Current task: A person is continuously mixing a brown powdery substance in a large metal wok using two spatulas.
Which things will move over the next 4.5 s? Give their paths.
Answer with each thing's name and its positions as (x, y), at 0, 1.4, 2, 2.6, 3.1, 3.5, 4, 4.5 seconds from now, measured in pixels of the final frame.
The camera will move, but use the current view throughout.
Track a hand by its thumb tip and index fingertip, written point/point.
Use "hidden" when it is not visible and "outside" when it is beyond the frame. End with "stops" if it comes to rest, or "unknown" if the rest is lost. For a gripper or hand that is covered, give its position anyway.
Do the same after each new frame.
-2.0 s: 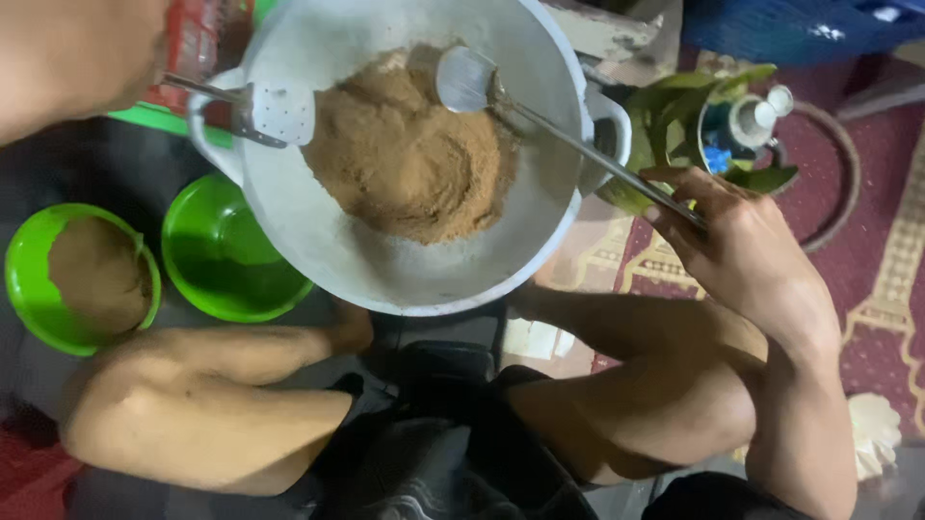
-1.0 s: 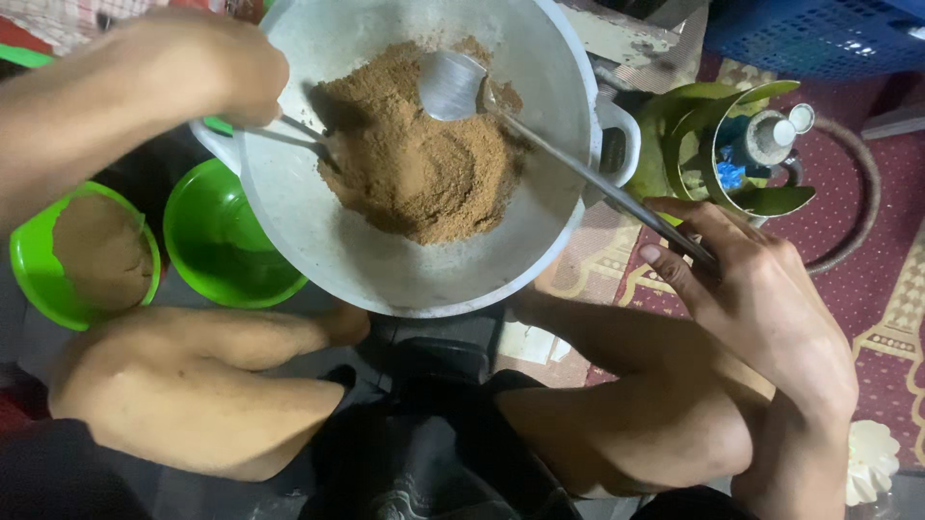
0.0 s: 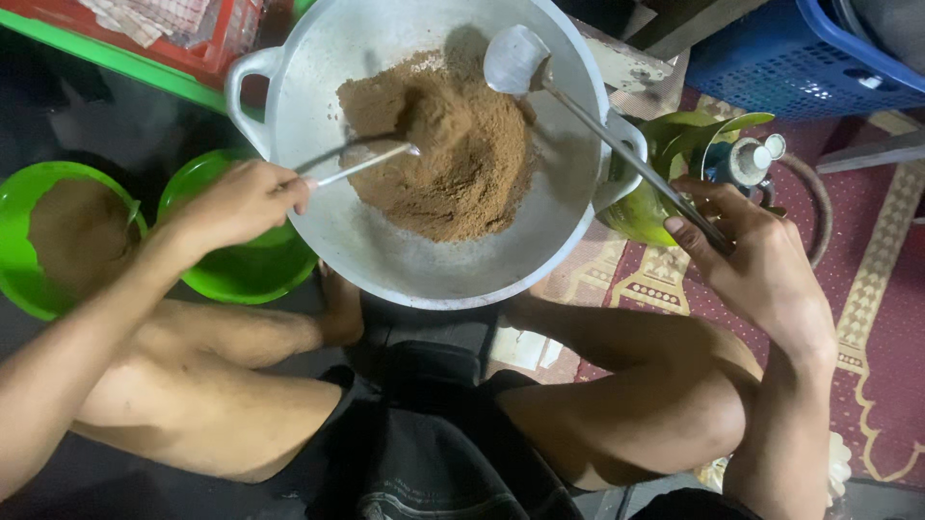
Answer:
slotted metal spatula: (351, 169) (359, 177) (324, 167) (306, 124) (334, 156) (353, 180) (375, 206) (419, 221)
solid metal spatula: (600, 131) (611, 148) (607, 158) (590, 172) (592, 179) (604, 183) (592, 179) (589, 169)
left hand: (306, 184)/(301, 216) (297, 216)/(276, 225) (259, 179)/(197, 199) (207, 95)/(211, 112) unknown
right hand: (673, 226)/(677, 186) (676, 234)/(680, 197) (672, 240)/(673, 209) (671, 259)/(671, 220) (682, 270)/(683, 228) (692, 273)/(693, 234) (684, 275)/(682, 231) (676, 260)/(669, 210)

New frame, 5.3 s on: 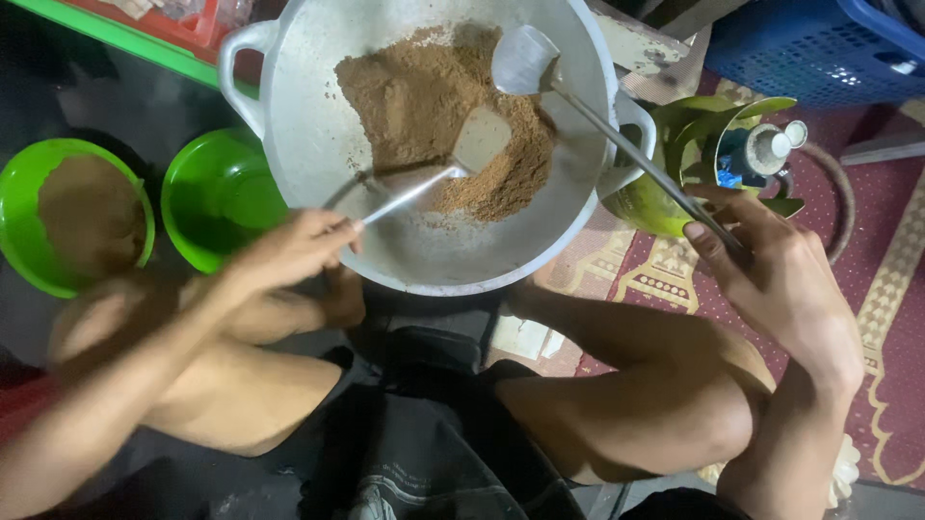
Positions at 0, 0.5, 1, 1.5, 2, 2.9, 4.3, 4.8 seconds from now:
slotted metal spatula: (416, 191) (371, 119) (357, 118) (327, 90) (317, 45) (340, 57) (318, 47) (330, 58)
solid metal spatula: (614, 139) (621, 113) (608, 147) (549, 187) (535, 196) (518, 144) (472, 132) (597, 147)
left hand: (358, 225)/(358, 253) (305, 164)/(286, 141) (286, 159)/(281, 157) (254, 151)/(248, 150) (251, 122)/(253, 130) (261, 132)/(259, 139) (244, 125)/(241, 127) (249, 136)/(245, 136)
right hand: (693, 231)/(692, 188) (704, 181)/(678, 158) (692, 131)/(666, 136) (628, 202)/(609, 194) (597, 223)/(576, 206) (609, 193)/(576, 160) (592, 164)/(544, 141) (701, 193)/(686, 165)

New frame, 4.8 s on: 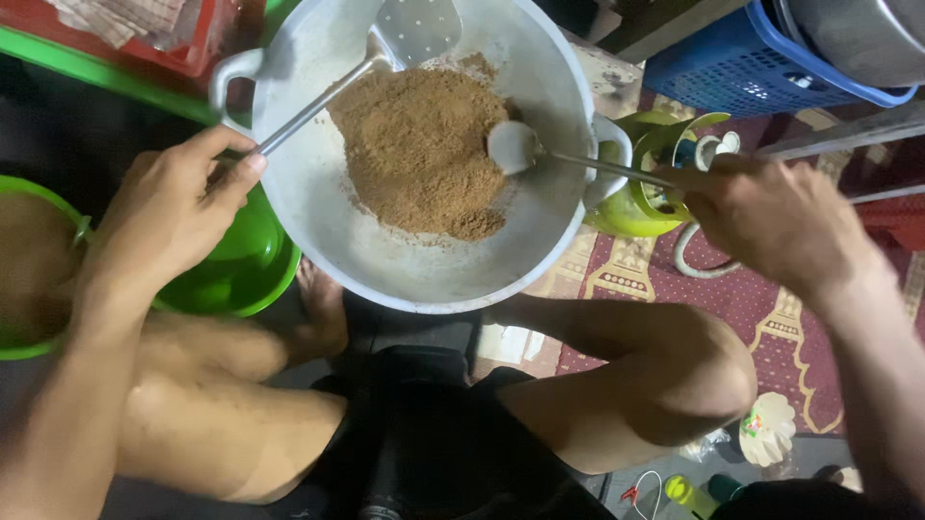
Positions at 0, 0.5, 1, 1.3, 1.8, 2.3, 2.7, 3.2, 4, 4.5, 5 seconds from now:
slotted metal spatula: (341, 87) (363, 102) (356, 108) (354, 101) (347, 87) (343, 99) (338, 96) (325, 84) (339, 93) (313, 71) (341, 223)
solid metal spatula: (593, 163) (573, 171) (512, 208) (503, 208) (530, 206) (516, 241) (440, 231) (491, 229) (422, 194) (531, 177) (626, 122)
left hand: (261, 167)/(252, 167) (280, 175)/(267, 178) (264, 188)/(254, 188) (266, 178)/(252, 177) (262, 169)/(250, 168) (250, 182)/(240, 180) (245, 179)/(237, 178) (234, 175)/(226, 176) (241, 182)/(233, 178) (220, 164)/(229, 178) (248, 259)/(216, 257)
right hand: (690, 201)/(672, 177) (649, 128)/(649, 141) (586, 205)/(563, 204) (569, 219)/(550, 219) (630, 233)/(601, 220) (596, 237)/(572, 236) (506, 269)/(484, 247) (585, 284)/(570, 275) (491, 254)/(474, 253) (609, 243)/(599, 226) (677, 220)/(686, 194)

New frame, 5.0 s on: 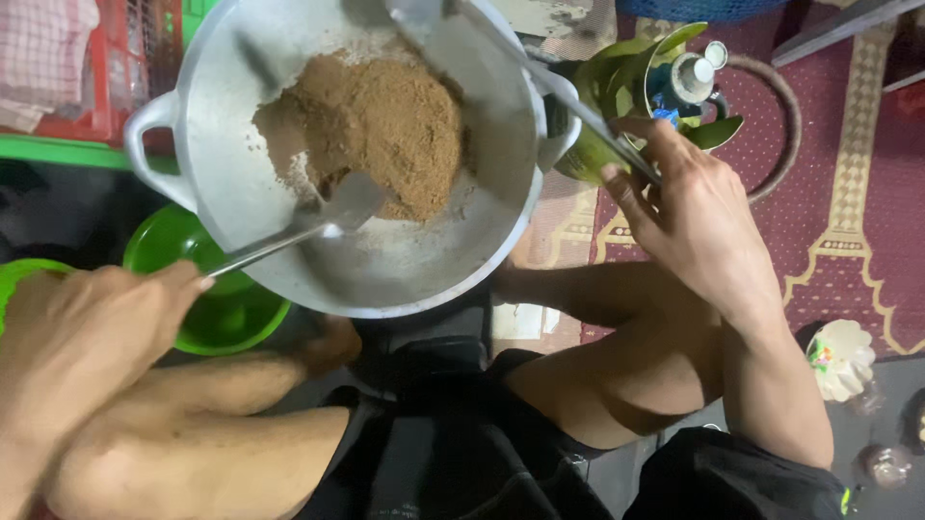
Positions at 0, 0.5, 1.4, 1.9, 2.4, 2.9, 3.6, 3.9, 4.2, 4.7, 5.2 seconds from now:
slotted metal spatula: (289, 238) (238, 216) (396, 167) (395, 179) (254, 208) (286, 193) (371, 203) (340, 204) (344, 222) (262, 170) (243, 176)
solid metal spatula: (532, 72) (511, 104) (531, 75) (533, 70) (521, 85) (507, 101) (523, 96) (519, 95) (510, 99) (488, 110) (474, 118)
left hand: (196, 292)/(168, 295) (170, 197)/(156, 184) (380, 189)/(389, 217) (355, 226)/(368, 249) (200, 239)/(163, 260) (247, 199)/(222, 195) (340, 223)/(335, 254) (312, 223)/(309, 254) (300, 258)/(298, 285) (210, 220)/(216, 199) (188, 222)/(195, 232)
right hand: (610, 171)/(621, 139) (615, 215)/(625, 166) (623, 205)/(638, 148) (622, 191)/(637, 141) (605, 195)/(625, 142) (601, 205)/(623, 168) (605, 201)/(628, 155) (612, 199)/(630, 152) (614, 192)/(604, 147) (586, 173)/(558, 136) (566, 167)/(542, 149)

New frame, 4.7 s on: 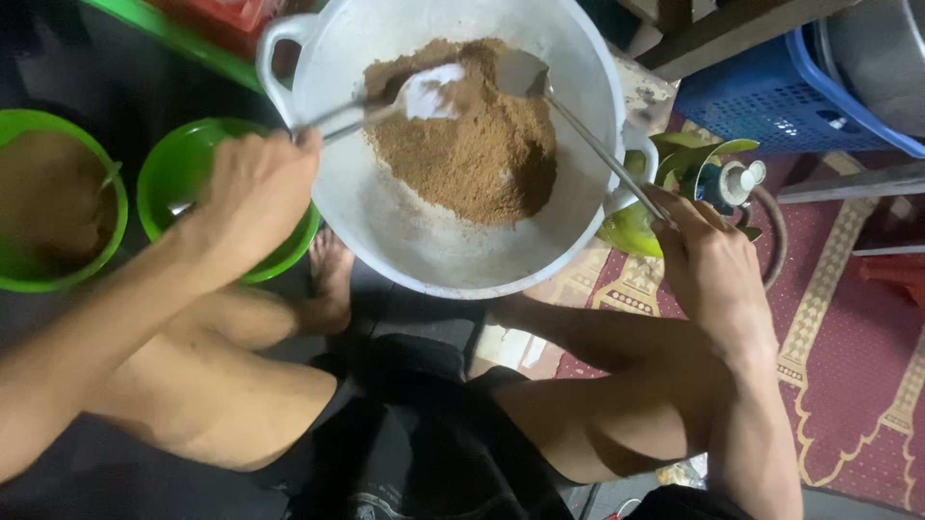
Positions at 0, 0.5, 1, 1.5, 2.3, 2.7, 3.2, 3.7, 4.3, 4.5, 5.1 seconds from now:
slotted metal spatula: (361, 124) (351, 123) (351, 135) (334, 119) (330, 137) (371, 138) (349, 104) (325, 128) (366, 164) (382, 164) (369, 170)
solid metal spatula: (593, 143) (568, 146) (560, 169) (583, 108) (579, 193) (568, 172) (590, 103) (573, 138) (571, 171) (566, 172) (581, 124)
left hand: (299, 153)/(307, 136) (289, 146)/(283, 158) (287, 157)/(286, 162) (270, 148)/(263, 147) (279, 139)/(264, 160) (331, 141)/(316, 158) (294, 122)/(268, 134) (242, 144)/(251, 128) (318, 142)/(314, 157) (347, 161)/(332, 169) (326, 185)/(321, 205)
right hand: (662, 224)/(646, 185) (638, 215)/(617, 192) (632, 245)/(612, 226) (660, 199)/(646, 193) (635, 219)/(614, 212) (620, 221)/(608, 207) (644, 190)/(629, 164) (655, 213)/(647, 196) (622, 201)/(609, 188) (609, 203)/(591, 186) (667, 198)/(645, 179)

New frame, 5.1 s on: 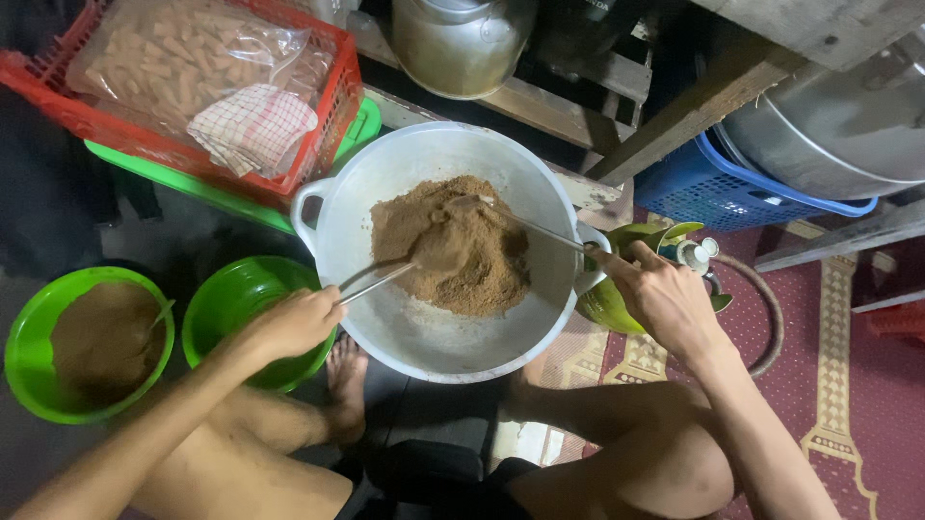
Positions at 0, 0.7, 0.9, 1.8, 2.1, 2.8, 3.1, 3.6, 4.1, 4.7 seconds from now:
slotted metal spatula: (376, 283) (324, 216) (345, 222) (365, 262) (337, 282) (337, 252) (309, 261) (348, 279) (394, 283) (356, 239)
solid metal spatula: (538, 228) (556, 279) (543, 278) (551, 257) (556, 215) (554, 223) (553, 253) (541, 253) (524, 251) (557, 237)
left hand: (341, 298)/(337, 316) (271, 231)/(271, 238) (300, 219)/(299, 228) (323, 270)/(314, 296) (292, 298)/(265, 318) (284, 279)/(258, 285) (251, 265)/(238, 261) (310, 264)/(299, 262) (376, 285)/(354, 300) (306, 267)/(294, 272)
right hand: (618, 275)/(598, 263) (597, 280)/(602, 286) (578, 282)/(568, 279) (624, 287)/(622, 290) (629, 240)/(615, 225) (622, 251)/(620, 243) (601, 270)/(610, 272) (610, 286)/(615, 287) (571, 279)/(553, 268) (628, 276)/(634, 281)

